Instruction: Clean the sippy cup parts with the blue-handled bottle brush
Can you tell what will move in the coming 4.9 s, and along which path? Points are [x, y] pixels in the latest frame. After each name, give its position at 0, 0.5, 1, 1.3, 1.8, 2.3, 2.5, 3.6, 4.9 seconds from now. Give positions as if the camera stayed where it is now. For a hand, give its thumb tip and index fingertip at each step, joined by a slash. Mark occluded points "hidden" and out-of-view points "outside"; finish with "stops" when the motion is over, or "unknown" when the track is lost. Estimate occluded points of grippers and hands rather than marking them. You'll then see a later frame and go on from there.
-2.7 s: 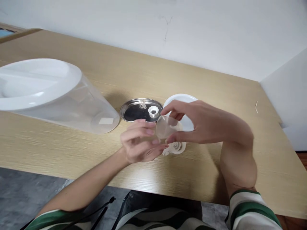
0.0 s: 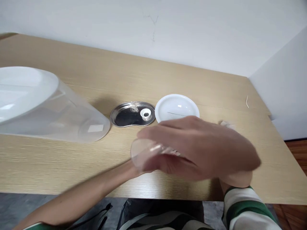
clear dome cap: [146, 154] [169, 219] [173, 163] [174, 144] [170, 146] [174, 144] [181, 140] [196, 105] [198, 116]
clear silicone nipple: [134, 107] [134, 107] [134, 107] [134, 107] [134, 107] [134, 107] [134, 107] [130, 107] [136, 124]
two-handled sippy cup body: hidden [175, 149] [175, 148] [172, 147] [168, 148] [171, 147] stops
right hand: [139, 157]/[147, 143] outside/[174, 221] unknown

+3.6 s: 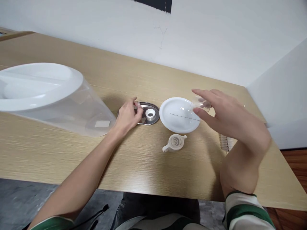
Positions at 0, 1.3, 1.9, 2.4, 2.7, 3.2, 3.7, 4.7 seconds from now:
clear dome cap: [200, 105] [202, 115] stops
white screw collar ring: [150, 114] [155, 112] [156, 114] [157, 117] [153, 114] [157, 118] stops
clear silicone nipple: [137, 106] [143, 120] [148, 121] [158, 117] [153, 115] [157, 118] stops
left hand: [139, 107]/[139, 106] [158, 120]/[143, 119] [161, 129]/[145, 119] [162, 127]/[145, 110] [160, 126]/[141, 108] [160, 130]/[147, 116] [158, 130]/[149, 120] [160, 132]/[144, 118]
right hand: [198, 109]/[194, 95] [192, 97]/[191, 91] [152, 125]/[155, 125] [162, 118]/[164, 119] [168, 120]/[153, 122] [159, 117]/[159, 116] [153, 121]/[159, 116] [161, 109]/[155, 116]

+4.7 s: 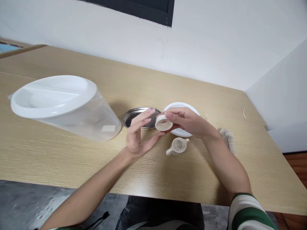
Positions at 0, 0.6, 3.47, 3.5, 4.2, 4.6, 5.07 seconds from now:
clear dome cap: [203, 118] [203, 118] [203, 118] [203, 118] [203, 118] [203, 118] [217, 110]
white screw collar ring: [164, 123] [178, 144] hidden hidden [179, 144] [180, 145] [181, 146]
clear silicone nipple: [164, 121] [179, 142] hidden hidden hidden [182, 142] [183, 143]
left hand: [164, 135]/[151, 122] [182, 153]/[176, 131] [183, 163]/[178, 133] [183, 162]/[178, 133] [180, 157]/[179, 135] stops
right hand: [166, 113]/[160, 120] [181, 151]/[175, 134] unknown

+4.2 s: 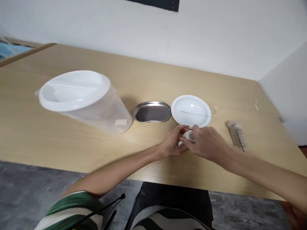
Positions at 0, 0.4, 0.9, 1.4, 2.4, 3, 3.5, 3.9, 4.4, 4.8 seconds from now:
clear dome cap: [213, 111] [213, 111] [229, 101] [194, 136] [191, 133] [186, 137] [198, 130] [195, 118] [194, 115] [189, 111]
white screw collar ring: [189, 136] [191, 137] [191, 138] [190, 138] [191, 137] [190, 143] [190, 148] [189, 143] stops
clear silicone nipple: hidden [192, 134] [193, 135] [192, 136] [192, 134] [192, 141] [192, 147] [190, 140] stops
two-handled sippy cup body: [185, 141] [189, 140] [190, 140] [188, 141] [188, 140] [182, 142] [188, 151] [187, 146] stops
left hand: [191, 148]/[189, 127] [192, 148]/[187, 129] [192, 148]/[188, 128] [192, 148]/[188, 128] [192, 148]/[189, 128] [188, 153]/[189, 142] [187, 155]/[193, 143] [190, 152]/[192, 138] stops
right hand: [184, 139]/[193, 135] [225, 103]/[223, 95] [229, 101]/[232, 93] [197, 140]/[190, 132] [205, 150]/[208, 124] [181, 138]/[189, 135] [191, 129]/[200, 135] [192, 118]/[195, 112] [194, 113]/[196, 111] [200, 134]/[202, 132]

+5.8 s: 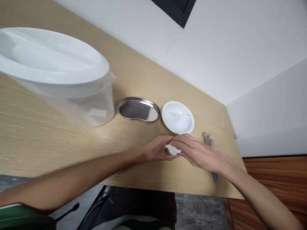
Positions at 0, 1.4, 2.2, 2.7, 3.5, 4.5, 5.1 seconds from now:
white screw collar ring: [174, 149] [184, 139] [180, 124] [184, 119] [170, 119] [178, 126] [177, 124]
clear silicone nipple: hidden [191, 138] [186, 122] [189, 118] [172, 121] [168, 121] [169, 122]
left hand: [177, 156]/[177, 146] [178, 146]/[177, 151] [178, 147]/[178, 151] [176, 148]/[181, 142] [173, 127]/[169, 111] [172, 122]/[167, 119] [172, 123]/[167, 119]
right hand: [179, 153]/[171, 146] [182, 144]/[180, 137] [179, 126]/[182, 120] [183, 120]/[187, 114] [173, 125]/[173, 121] [177, 124]/[180, 124] [197, 119]/[196, 122]

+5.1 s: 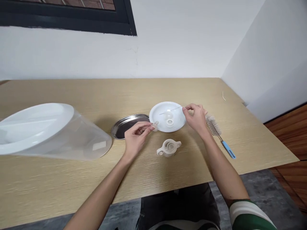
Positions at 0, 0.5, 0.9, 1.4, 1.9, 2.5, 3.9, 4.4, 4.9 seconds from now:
clear silicone nipple: [154, 126] [161, 120] [162, 123] stops
weighted straw with clear disc: [170, 146] [170, 146] [171, 146] [178, 134] [182, 112] [185, 115] hidden hidden hidden
clear pitcher with white lid: [58, 132] [58, 132] [58, 132] [58, 132] [58, 132] [58, 132] [58, 132] [60, 139] [64, 148]
left hand: [154, 126]/[151, 124] [163, 119]/[160, 118] [166, 157]/[164, 128] [172, 154]/[170, 140] [172, 154]/[171, 141] [172, 156]/[170, 141] [153, 157]/[145, 138] unknown
right hand: [182, 109]/[183, 112] [185, 110]/[186, 114] [170, 159]/[167, 144] [179, 137]/[174, 127] [187, 109]/[187, 106] [181, 112]/[184, 108] [203, 108]/[198, 117] [202, 110]/[198, 116] [188, 112]/[187, 115]

